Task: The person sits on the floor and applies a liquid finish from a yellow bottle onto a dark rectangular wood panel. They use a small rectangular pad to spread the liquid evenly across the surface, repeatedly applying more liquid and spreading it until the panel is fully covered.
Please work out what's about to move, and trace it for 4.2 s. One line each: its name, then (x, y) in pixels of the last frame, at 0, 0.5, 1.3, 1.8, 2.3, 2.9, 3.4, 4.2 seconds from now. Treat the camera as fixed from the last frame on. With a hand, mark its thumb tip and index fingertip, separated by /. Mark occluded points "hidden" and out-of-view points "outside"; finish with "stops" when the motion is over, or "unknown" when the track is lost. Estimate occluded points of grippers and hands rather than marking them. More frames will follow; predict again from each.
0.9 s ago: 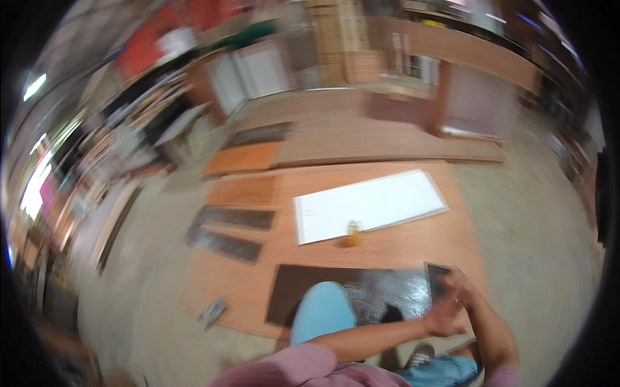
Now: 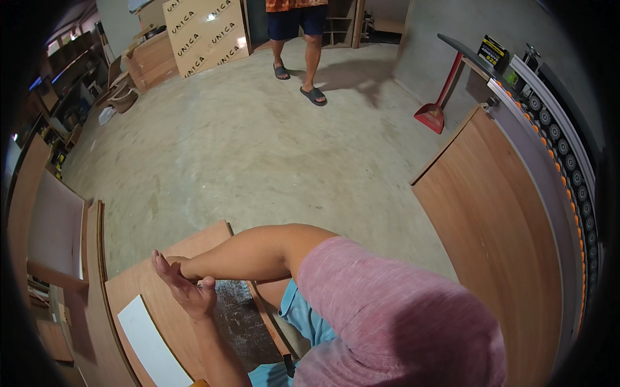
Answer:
small dark rectangular spreader pad: (192, 281) (192, 258) (196, 285) (214, 324) (238, 370) (244, 270) (264, 325) (241, 303)
left hand: (213, 279)/(154, 257) (235, 334)/(193, 305) outside outside outside outside outside outside
right hand: (183, 309)/(183, 304) (196, 260)/(193, 257) (199, 284)/(200, 279) (219, 321)/(218, 316) (246, 373)/(244, 369) (246, 263)/(249, 269) (260, 313)/(253, 311) (243, 299)/(240, 296)

